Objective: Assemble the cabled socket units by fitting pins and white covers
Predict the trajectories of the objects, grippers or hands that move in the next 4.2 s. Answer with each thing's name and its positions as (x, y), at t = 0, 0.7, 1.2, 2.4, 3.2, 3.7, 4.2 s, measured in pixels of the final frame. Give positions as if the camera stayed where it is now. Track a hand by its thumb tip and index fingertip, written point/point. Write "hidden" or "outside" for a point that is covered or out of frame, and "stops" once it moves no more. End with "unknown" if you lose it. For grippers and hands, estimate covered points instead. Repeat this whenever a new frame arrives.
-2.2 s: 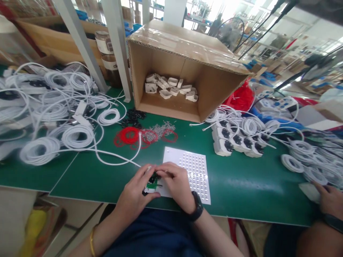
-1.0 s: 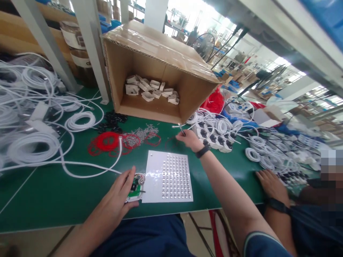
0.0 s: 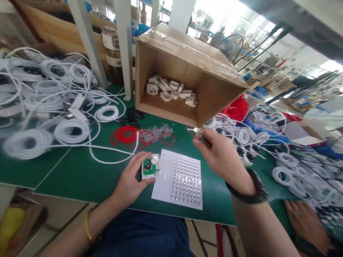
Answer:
cabled socket unit with green circuit board: (151, 167) (144, 171) (146, 173) (146, 176) (146, 182) (143, 180) (144, 175)
metal tweezers: (203, 138) (159, 160) (159, 151) (151, 153) (162, 162) (160, 176) (161, 176)
left hand: (153, 176)/(150, 155) (150, 182)/(148, 159) (150, 187)/(140, 156) (147, 190)/(142, 166) (146, 194)/(144, 169) (135, 170)/(139, 165) (138, 182)/(141, 159)
right hand: (194, 141)/(196, 145) (152, 165)/(153, 170) (152, 159)/(153, 162) (150, 161)/(151, 164) (152, 165)/(150, 169) (151, 174)/(148, 180) (150, 178)/(143, 171)

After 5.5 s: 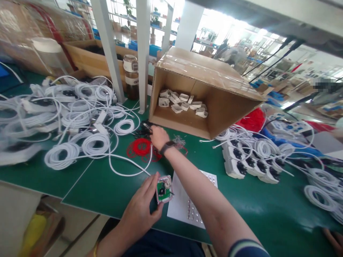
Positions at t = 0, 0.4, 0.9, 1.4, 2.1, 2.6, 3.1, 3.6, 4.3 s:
cabled socket unit with green circuit board: (163, 190) (164, 189) (165, 188) (165, 188) (165, 188) (166, 187) (164, 186) (167, 187) (172, 194)
metal tweezers: (148, 126) (164, 129) (201, 155) (190, 190) (169, 197) (160, 197) (162, 194) (232, 201) (218, 186)
right hand: (152, 135)/(150, 132) (162, 135)/(163, 137) (202, 161)/(199, 158) (180, 197)/(177, 193) (171, 191)/(163, 189) (170, 192)/(165, 193) (164, 190)/(165, 190) (247, 192)/(217, 195) (206, 177)/(204, 181)

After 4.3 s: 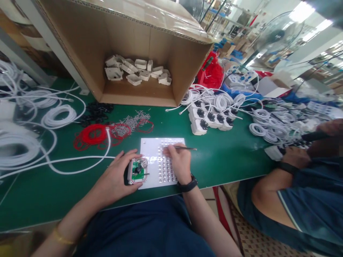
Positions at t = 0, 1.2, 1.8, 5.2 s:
cabled socket unit with green circuit board: (138, 171) (124, 174) (126, 174) (138, 177)
metal tweezers: (181, 148) (175, 178) (169, 131) (161, 142)
left hand: (139, 181)/(140, 157) (130, 183)/(120, 160) (131, 184)/(124, 161) (133, 184)/(143, 160)
right hand: (169, 144)/(169, 148) (173, 183)/(163, 175) (163, 144)/(159, 138) (164, 145)/(164, 147)

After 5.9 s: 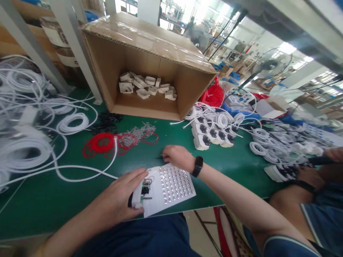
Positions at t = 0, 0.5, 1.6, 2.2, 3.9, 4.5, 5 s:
cabled socket unit with green circuit board: (141, 193) (142, 187) (141, 194) (141, 172) hidden (146, 182) (146, 183)
metal tweezers: (162, 156) (162, 159) (163, 154) (167, 155) (214, 164) (184, 166) (184, 166)
left hand: (136, 204)/(147, 173) (139, 200)/(147, 169) (133, 207)/(152, 180) (141, 182)/(147, 161) unknown
right hand: (166, 160)/(166, 160) (165, 161)/(165, 160) (167, 159)/(166, 161) (166, 159)/(166, 162) (208, 161)/(202, 166) (174, 160)/(171, 164) (173, 161)/(172, 165)

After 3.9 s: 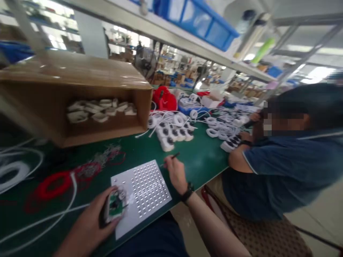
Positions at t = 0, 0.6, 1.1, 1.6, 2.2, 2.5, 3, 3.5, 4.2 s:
cabled socket unit with green circuit board: hidden (113, 205) (113, 206) (113, 205) (113, 206) (113, 205) (108, 197) stops
metal tweezers: (170, 159) (149, 172) (149, 172) (148, 172) (149, 172) (149, 173) (142, 177) (131, 185) (129, 183)
right hand: (165, 159)/(163, 165) (138, 171)/(138, 175) (137, 171)/(139, 176) (137, 172)/(138, 177) (137, 172)/(141, 174) (137, 174)/(140, 175) (136, 176)/(139, 177) (121, 187)/(125, 186) (119, 187)/(123, 185)

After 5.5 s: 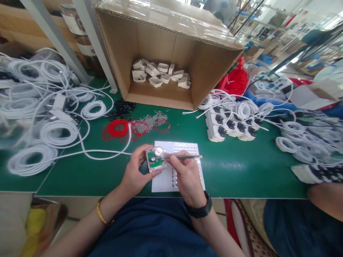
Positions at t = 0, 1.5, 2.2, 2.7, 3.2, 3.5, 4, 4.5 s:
metal tweezers: (181, 157) (183, 162) (246, 107) (234, 141) (226, 164) (253, 173) hidden hidden
white plastic cover: hidden (156, 79) (156, 79) (153, 75) (209, 151) (229, 168) (223, 167) hidden
left hand: (159, 170)/(149, 147) (157, 170)/(145, 145) (155, 169)/(157, 151) unknown
right hand: (171, 156)/(174, 157) (169, 161)/(172, 160) (228, 103)/(219, 102) (152, 80)/(152, 81) (220, 149)/(219, 157) (243, 170)/(240, 173) (222, 168)/(223, 156) unknown

